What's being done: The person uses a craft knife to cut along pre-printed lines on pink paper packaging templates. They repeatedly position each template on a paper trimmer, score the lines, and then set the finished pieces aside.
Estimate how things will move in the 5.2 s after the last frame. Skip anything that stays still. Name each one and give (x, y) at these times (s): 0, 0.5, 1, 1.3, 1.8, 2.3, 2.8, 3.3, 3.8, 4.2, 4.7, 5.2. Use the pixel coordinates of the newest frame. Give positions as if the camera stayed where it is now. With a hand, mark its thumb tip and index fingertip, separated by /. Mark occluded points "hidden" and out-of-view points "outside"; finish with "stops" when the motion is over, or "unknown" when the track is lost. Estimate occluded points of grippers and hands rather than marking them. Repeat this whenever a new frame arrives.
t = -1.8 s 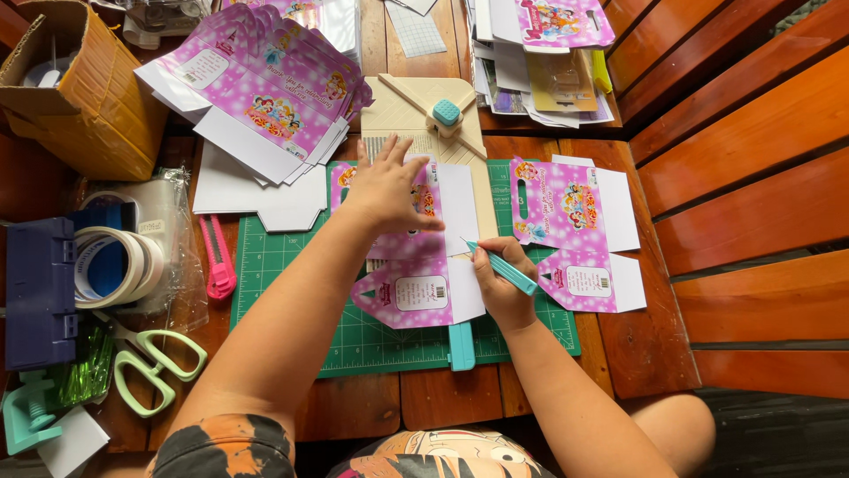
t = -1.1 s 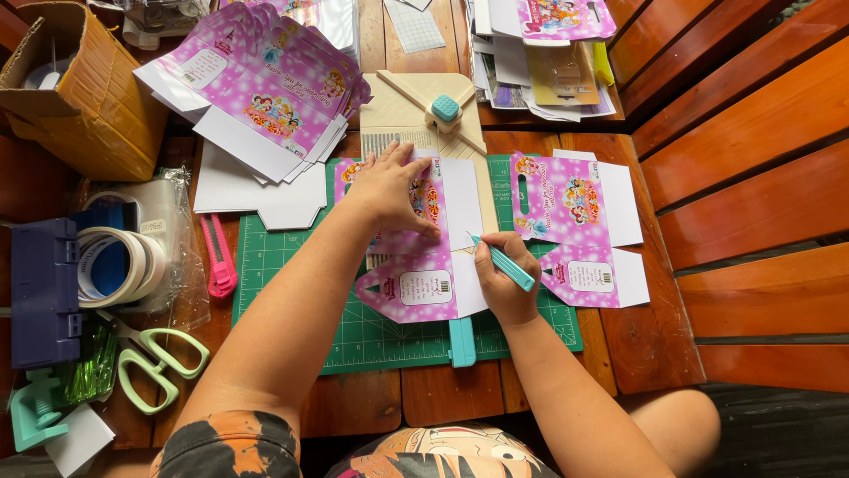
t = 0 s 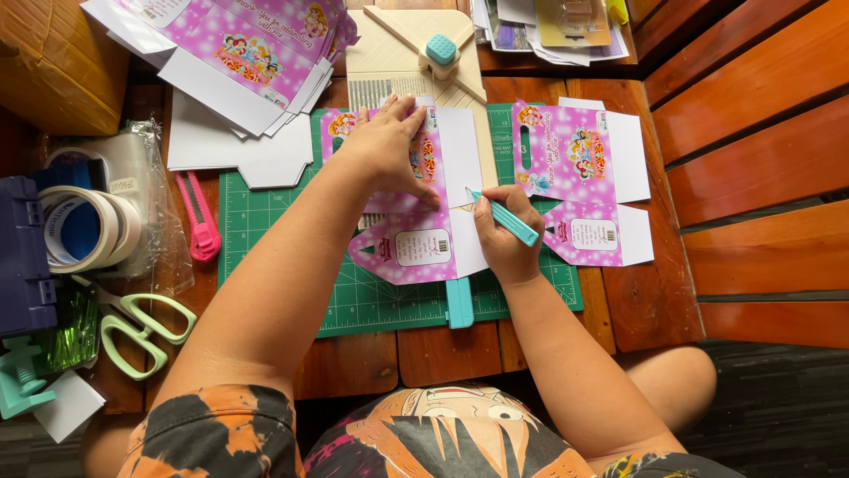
teal scoring tool: (507, 219) (507, 219) (506, 219) (507, 219) (507, 220) (511, 134) (477, 111) (474, 112) (479, 139) (487, 175) (493, 222) (502, 273)
right hand: (486, 198)/(486, 198) (486, 198)/(486, 198) (486, 201)/(487, 199) (486, 200)/(488, 200) (485, 200)/(487, 199) (480, 114)/(480, 113) (449, 99)/(449, 101) (450, 104)/(447, 103) (461, 129)/(456, 127) (464, 170)/(460, 167) (468, 214)/(464, 211) (476, 261)/(470, 259)

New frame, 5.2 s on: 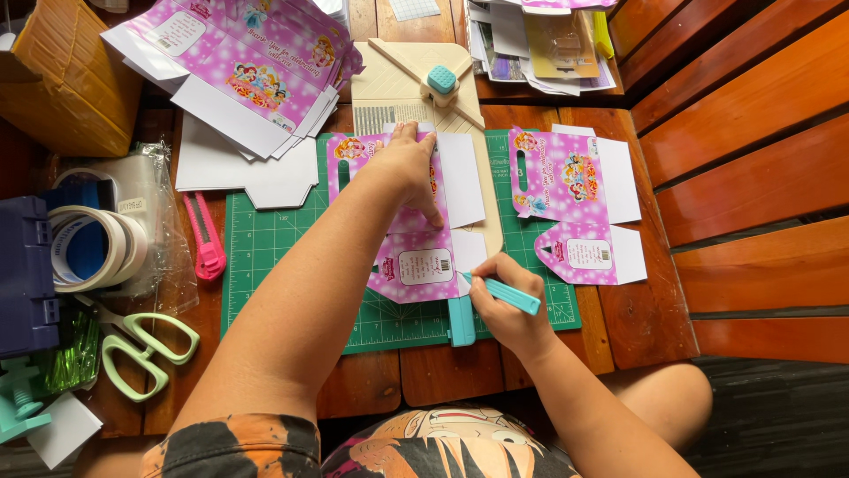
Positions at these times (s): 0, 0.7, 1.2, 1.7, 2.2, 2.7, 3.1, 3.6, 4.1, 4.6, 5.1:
teal scoring tool: (503, 292) (518, 319) (545, 270) (526, 246) (526, 242) (527, 240) (527, 240) (527, 240) (527, 239) (520, 252) (487, 162)
pink princess box template: (409, 216) (409, 217) (406, 199) (414, 200) stops
left hand: (443, 229)/(431, 134) (445, 231)/(430, 134) (423, 201)/(407, 144) (432, 203)/(426, 150) (439, 207)/(434, 156) (439, 207)/(433, 157) (439, 206)/(433, 156) (436, 212)/(433, 155) stops
right hand: (478, 280)/(472, 278) (487, 307)/(483, 304) (518, 244)/(519, 240) (498, 223)/(499, 221) (497, 219)/(498, 217) (498, 218)/(500, 216) (498, 218)/(500, 216) (499, 218)/(501, 216) (499, 217)/(502, 215) (503, 222)/(505, 221) (460, 154)/(459, 152)

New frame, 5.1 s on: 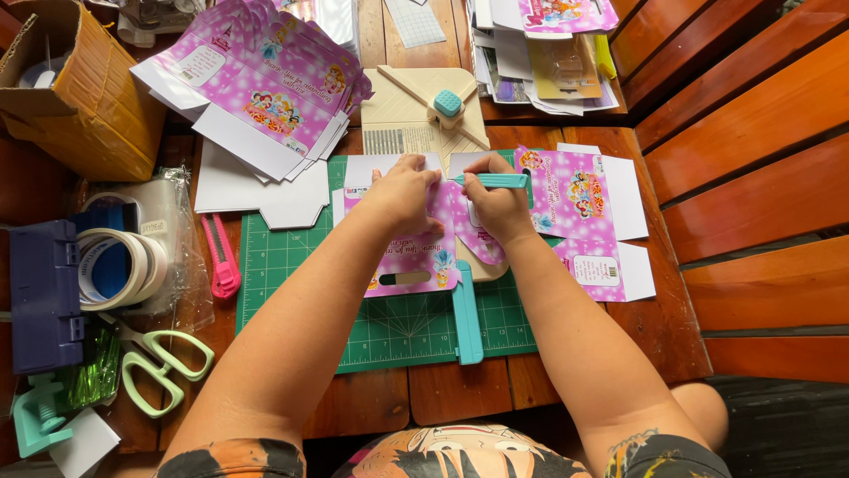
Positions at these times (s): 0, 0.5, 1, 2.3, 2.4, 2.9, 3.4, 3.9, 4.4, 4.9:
teal scoring tool: (492, 181) (487, 181) (489, 194) (508, 233) (522, 238) (541, 288) stops
pink princess box template: (423, 223) (422, 222) (423, 221) (424, 222) (423, 223) (433, 236) stops
left hand: (442, 233)/(440, 176) (443, 233)/(445, 178) (444, 232)/(448, 178) (445, 230)/(447, 177) (444, 229)/(446, 177) (420, 224)/(411, 186) (437, 237)/(425, 173) (447, 242)/(437, 172) stops
right hand: (466, 173)/(466, 172) (464, 178)/(461, 175) (468, 192)/(462, 189) (480, 228)/(475, 224) (489, 228)/(486, 225) (512, 270)/(512, 265) stops

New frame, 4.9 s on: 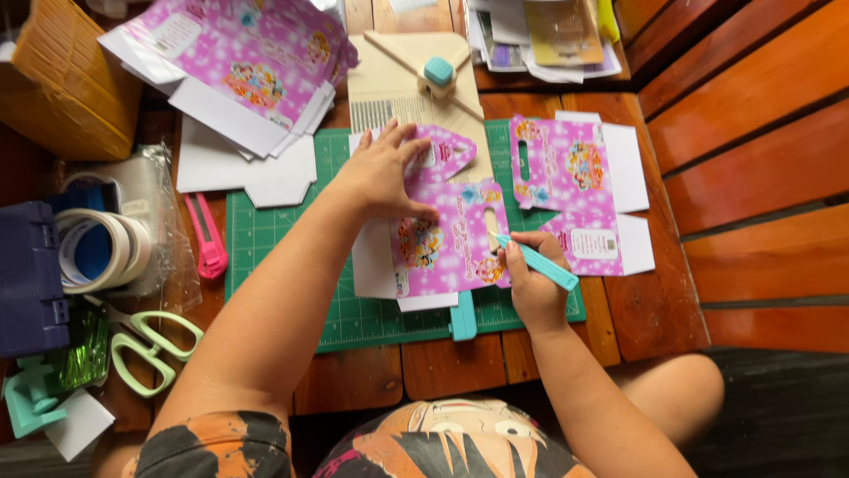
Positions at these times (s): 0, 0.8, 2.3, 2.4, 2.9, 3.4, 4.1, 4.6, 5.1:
teal scoring tool: (537, 262) (541, 262) (477, 126) (478, 127) (475, 127) (474, 132) (481, 173) (486, 198) (500, 261)
right hand: (508, 243)/(510, 240) (513, 245)/(514, 238) (450, 119)/(449, 118) (450, 121)/(448, 120) (449, 119)/(446, 120) (455, 128)/(450, 127) (460, 164)/(454, 161) (466, 194)/(459, 191) (474, 252)/(466, 249)

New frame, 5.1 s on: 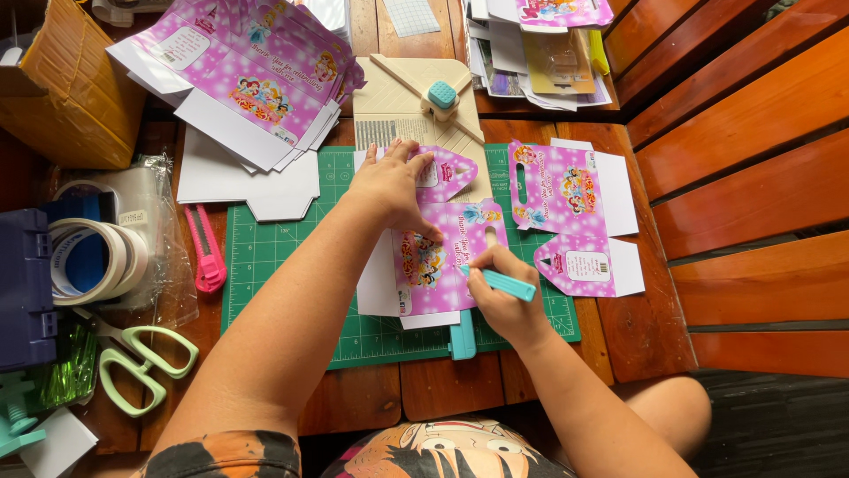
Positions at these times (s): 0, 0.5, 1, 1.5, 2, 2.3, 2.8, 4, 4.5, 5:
teal scoring tool: (500, 281) (509, 329) (512, 342) (518, 272) (491, 239) (493, 239) stops
pink princess box template: (430, 235) (431, 235) (431, 235) (404, 222) (381, 190) (385, 185) stops
right hand: (475, 272)/(467, 269) (481, 314)/(475, 311) (483, 324)/(479, 323) (485, 256)/(482, 251) (460, 221)/(456, 216) (466, 220)/(462, 216) (471, 217)/(467, 213) stops

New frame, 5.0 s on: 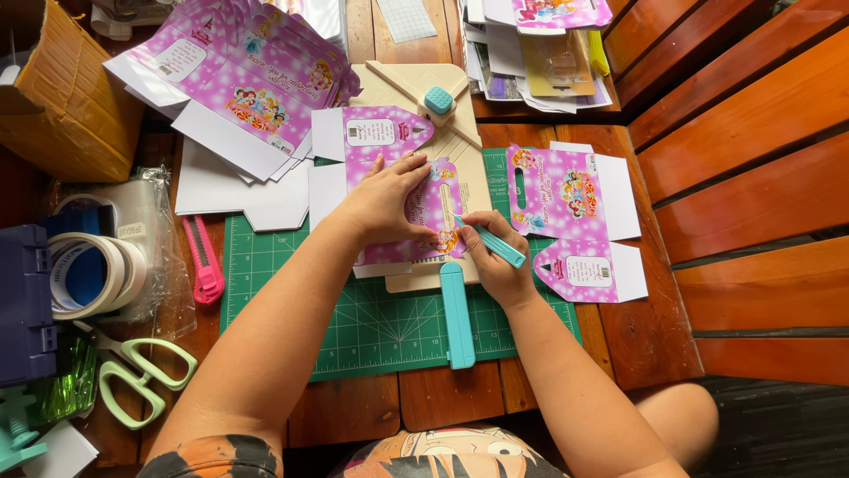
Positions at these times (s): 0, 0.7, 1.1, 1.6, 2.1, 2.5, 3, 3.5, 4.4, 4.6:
teal scoring tool: (495, 243) (495, 241) (511, 212) (477, 163) (476, 164) (475, 170) (478, 185) (489, 189) (493, 240) (496, 249)
right hand: (468, 224)/(465, 220) (468, 223)/(465, 219) (483, 188)/(480, 184) (453, 156)/(448, 155) (452, 159)/(445, 158) (457, 159)/(449, 157) (460, 176)/(452, 174) (464, 181)/(457, 178) (467, 229)/(461, 228) (469, 239)/(461, 237)

